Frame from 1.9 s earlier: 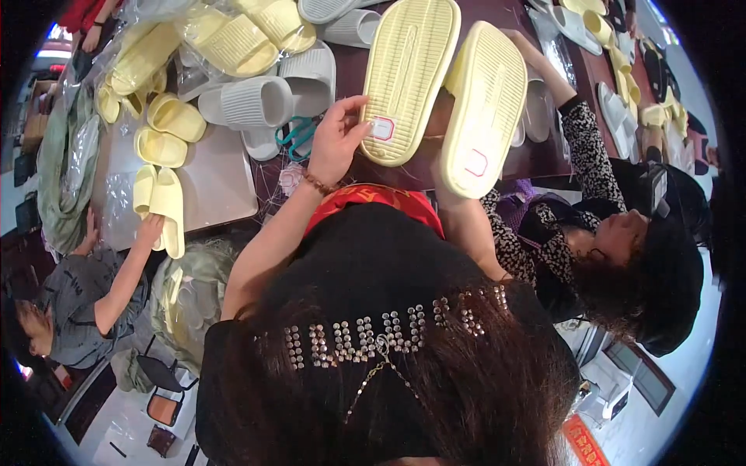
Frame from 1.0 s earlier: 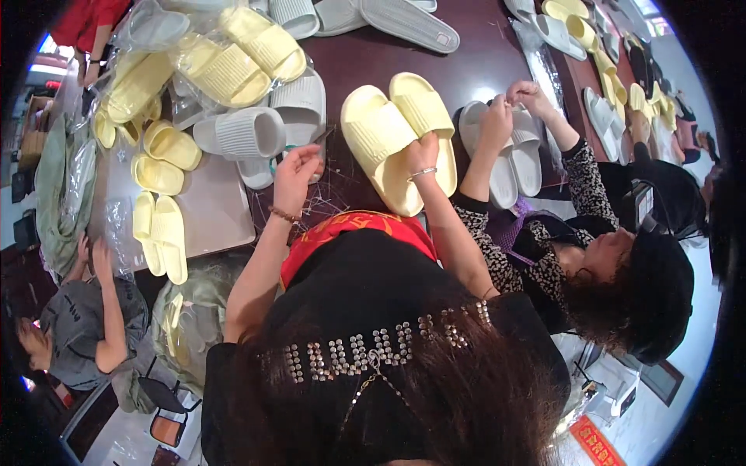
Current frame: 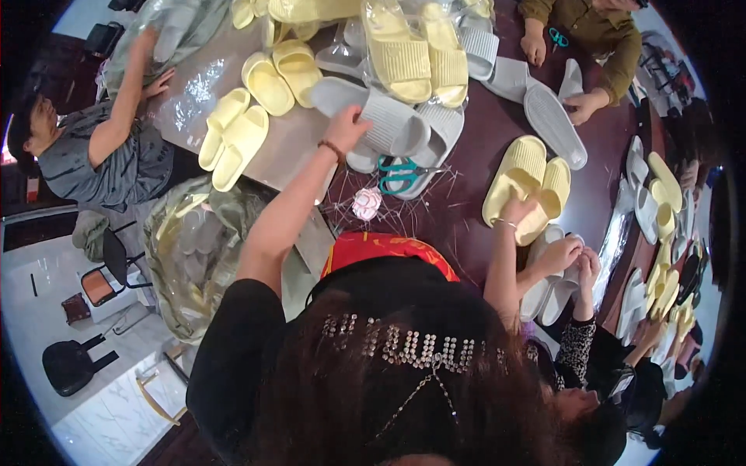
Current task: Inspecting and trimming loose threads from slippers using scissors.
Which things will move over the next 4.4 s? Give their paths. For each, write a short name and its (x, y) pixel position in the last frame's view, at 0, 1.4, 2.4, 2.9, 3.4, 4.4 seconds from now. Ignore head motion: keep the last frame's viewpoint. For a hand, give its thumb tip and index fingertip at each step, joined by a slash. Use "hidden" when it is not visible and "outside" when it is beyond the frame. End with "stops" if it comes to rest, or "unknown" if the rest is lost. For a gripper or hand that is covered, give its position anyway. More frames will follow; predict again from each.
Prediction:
yellow slipper: (513, 181) (551, 221) stops
yellow slipper: (547, 200) (574, 238) stops
grey slipper: (379, 119) (405, 124) (452, 132) (479, 163) (531, 195) (468, 193)
grey slipper: hidden hidden (456, 183) (520, 201) (582, 218) (516, 217)
left hand: (366, 120)/(359, 109) (352, 92)/(363, 77) (415, 128)/(414, 109) (424, 197)/(421, 165) (391, 169)/(393, 159) (407, 181)/(418, 183)
right hand: (512, 184)/(528, 184) (469, 138)/(427, 119) (438, 160)/(464, 162) (498, 184)/(514, 184) (551, 222)/(566, 216) (490, 213)/(506, 207)

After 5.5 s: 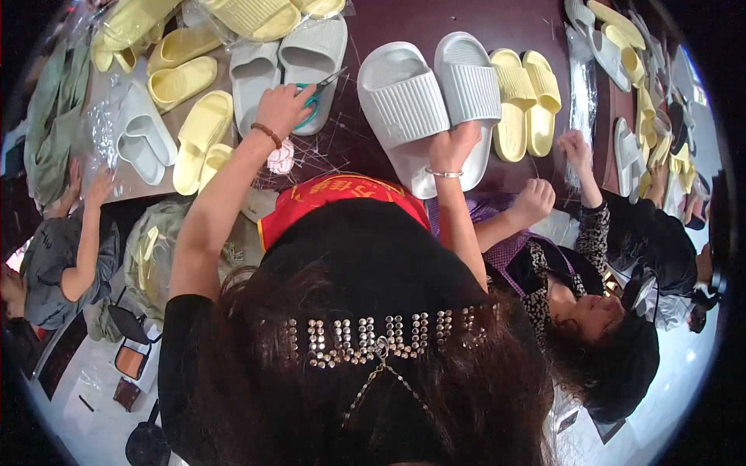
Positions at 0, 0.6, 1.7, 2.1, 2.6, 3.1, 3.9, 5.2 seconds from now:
grey slipper: (404, 116) (386, 129) (496, 101) (518, 157) (519, 149) (520, 141) (531, 140) (530, 146)
grey slipper: (469, 103) (438, 107) (449, 102) (456, 99) (459, 87) (458, 79) (482, 58) (486, 73)
yellow slipper: (202, 140) (202, 140) (184, 158) (192, 142) (193, 114) (196, 132) stops
red-bordered white sticker: hidden hidden hidden (457, 186) (462, 177) (467, 170) (450, 155) (326, 143)
red-bordered white sticker: hidden hidden hidden (407, 145) (407, 134) (407, 121) (408, 91) (419, 101)
left hand: (309, 108)/(313, 89) (345, 132)/(354, 102) (230, 143)/(233, 119) (216, 147)/(196, 129) (193, 116)/(183, 99) (245, 124)/(255, 107) (445, 162)/(461, 150) (330, 139)/(334, 135)
right hand: (441, 121)/(456, 106) (426, 147)/(425, 142) (530, 92)/(520, 71) (529, 200)/(516, 149) (533, 151)/(516, 110) (527, 131)/(511, 102) (513, 116)/(500, 85) (533, 118)/(513, 76)

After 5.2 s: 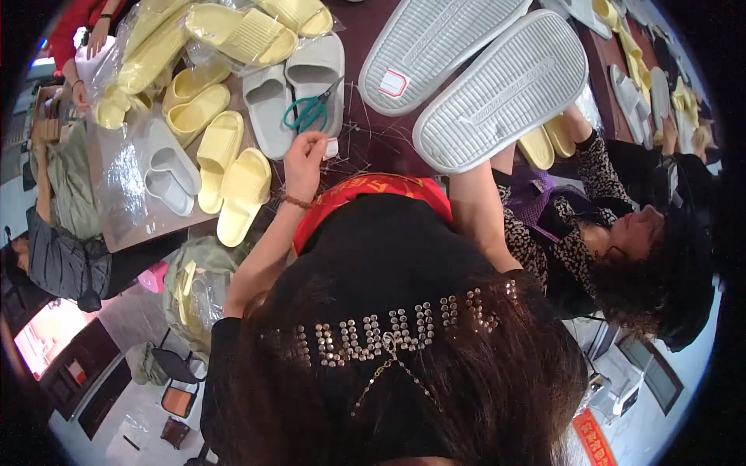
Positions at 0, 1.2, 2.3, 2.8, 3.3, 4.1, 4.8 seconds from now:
grey slipper: (501, 91) (482, 92) (454, 74) (484, 90) (504, 100) (484, 101) (408, 103)
grey slipper: (437, 41) (412, 47) (371, 15) (422, 30) (449, 49) (429, 66) (453, 73)
red-bordered white sticker: (331, 148) (345, 136) hidden (347, 145) stops
red-bordered white sticker: (393, 83) (380, 94) (358, 85) (343, 86) hidden hidden hidden
left hand: (331, 139)/(334, 136) (357, 132)/(357, 128) (362, 89)/(354, 87) (326, 90)/(334, 94) (348, 150)/(346, 143) (303, 167)/(294, 165) (293, 164)/(294, 153)
right hand: (492, 64)/(463, 37) (464, 66)/(440, 46) (433, 71)/(427, 49) (477, 95)/(471, 76) (483, 113)/(479, 98) (456, 107)/(453, 97) (451, 87)/(456, 72)

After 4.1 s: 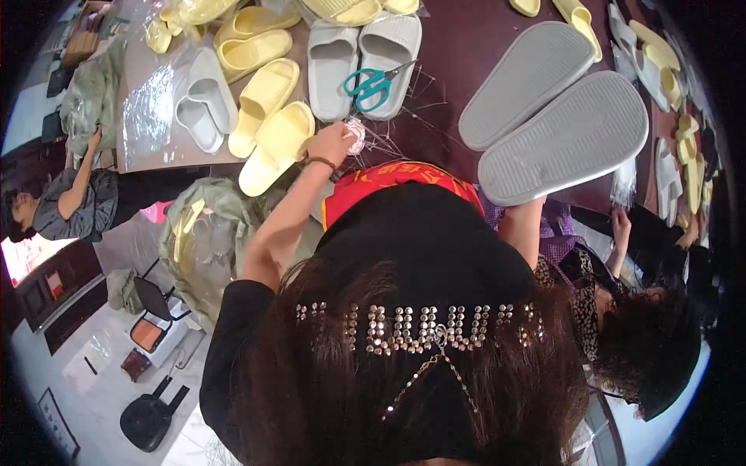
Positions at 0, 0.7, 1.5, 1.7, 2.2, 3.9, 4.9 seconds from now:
grey slipper: (564, 137) (487, 107) (524, 112) (551, 124) (571, 131) stops
grey slipper: (525, 85) (539, 97) (565, 112) (585, 124) (597, 153) stops
grey slipper: (333, 70) (333, 70) (333, 70) (333, 70) (333, 70) (516, 36) (548, 93)
grey slipper: (387, 64) (387, 64) (387, 64) (387, 64) (387, 64) (431, 35) (555, 85)
teal-handled scissors: (374, 85) (374, 85) (374, 85) (376, 92) (382, 87) (302, 99) (413, 111)
left hand: (355, 139)/(345, 134) (348, 132)/(352, 121) (398, 100)/(401, 92) (349, 82)/(351, 77) (373, 97)/(375, 77) (311, 109)/(285, 85) (397, 119)/(411, 103)
right hand: (524, 129)/(522, 118) (522, 108)/(531, 96) (544, 108)/(557, 107) (575, 124)/(593, 132) (408, 84)/(404, 73) (511, 89)/(493, 87) (557, 80)/(544, 62)

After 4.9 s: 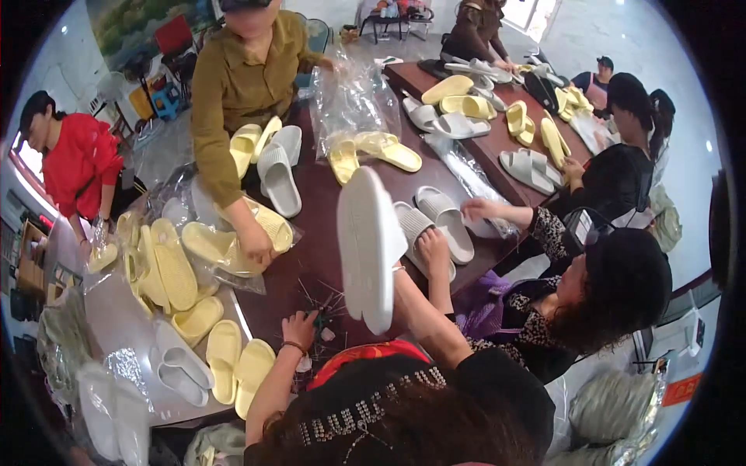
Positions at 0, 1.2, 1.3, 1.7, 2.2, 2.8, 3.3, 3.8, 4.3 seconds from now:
grey slipper: (371, 245) (381, 256) (378, 254) (381, 260) (380, 268) (383, 270) (378, 271) (390, 267) (380, 264)
grey slipper: (352, 250) (312, 262) (310, 259) (314, 264) (324, 276) (323, 274) (322, 276) (334, 273) (345, 274)
teal-handled scissors: (321, 317) (296, 335) stops
red-bordered white sticker: hidden (377, 294) (374, 293) (323, 295) (300, 357) hidden hidden hidden hidden
red-bordered white sticker: hidden (316, 300) (313, 299) (318, 298) (327, 298) (329, 311) (326, 307) (281, 339) hidden
left hand: (314, 330)/(315, 313) (372, 307)/(367, 297) (371, 307)/(367, 298) (322, 308)/(320, 302) (309, 363)/(306, 360) (331, 315)/(328, 312) (329, 320)/(328, 317) (281, 347)/(279, 346) (300, 347)/(297, 341)
right hand: (375, 226)/(363, 220) (369, 216)/(355, 217) (389, 203)/(374, 203) (379, 189)/(365, 189) (358, 267)/(337, 260) (373, 278)/(350, 265) (368, 272)/(345, 267) (394, 265)/(376, 259) (409, 255)/(392, 248)

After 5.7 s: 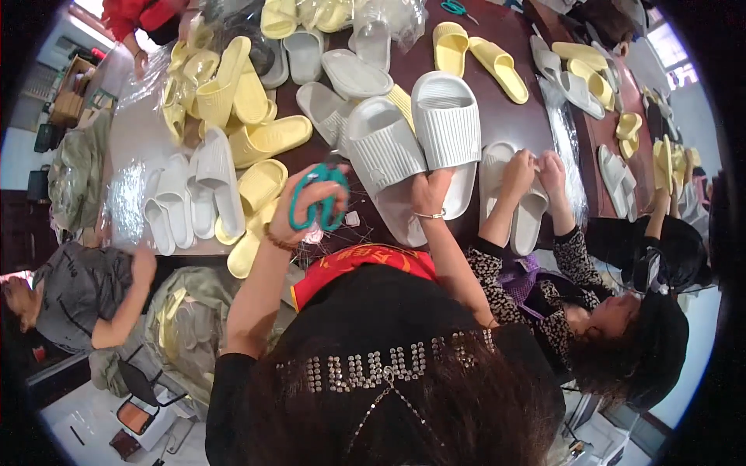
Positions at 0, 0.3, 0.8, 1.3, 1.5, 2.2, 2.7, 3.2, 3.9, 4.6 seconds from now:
grey slipper: (387, 165) (377, 160) (385, 174) (378, 190) (370, 192) (370, 192) (370, 192) (381, 192) (372, 157) (458, 172)
grey slipper: (446, 140) (444, 137) (434, 147) (424, 174) (422, 182) (422, 182) (422, 182) (432, 182) (458, 117) (484, 120)
teal-handled scissors: (319, 196) (381, 170) (311, 190) (341, 220) (334, 205) stops
left hand: (327, 185)/(335, 166) (385, 158)/(404, 156) (322, 178)/(317, 173) (342, 196)/(330, 191) (343, 184)/(337, 176) (302, 215)/(309, 210) (290, 213)/(277, 215) (369, 169)/(362, 152) (310, 161)/(312, 154) (426, 207)/(433, 198)
right hand: (419, 169)/(430, 142) (416, 170)/(426, 148) (413, 167)/(423, 151) (414, 197)/(425, 192) (417, 222)/(412, 213) (320, 224)/(313, 217) (450, 164)/(459, 142) (449, 188)/(451, 172) (426, 163)/(440, 139) (492, 172)/(491, 151)

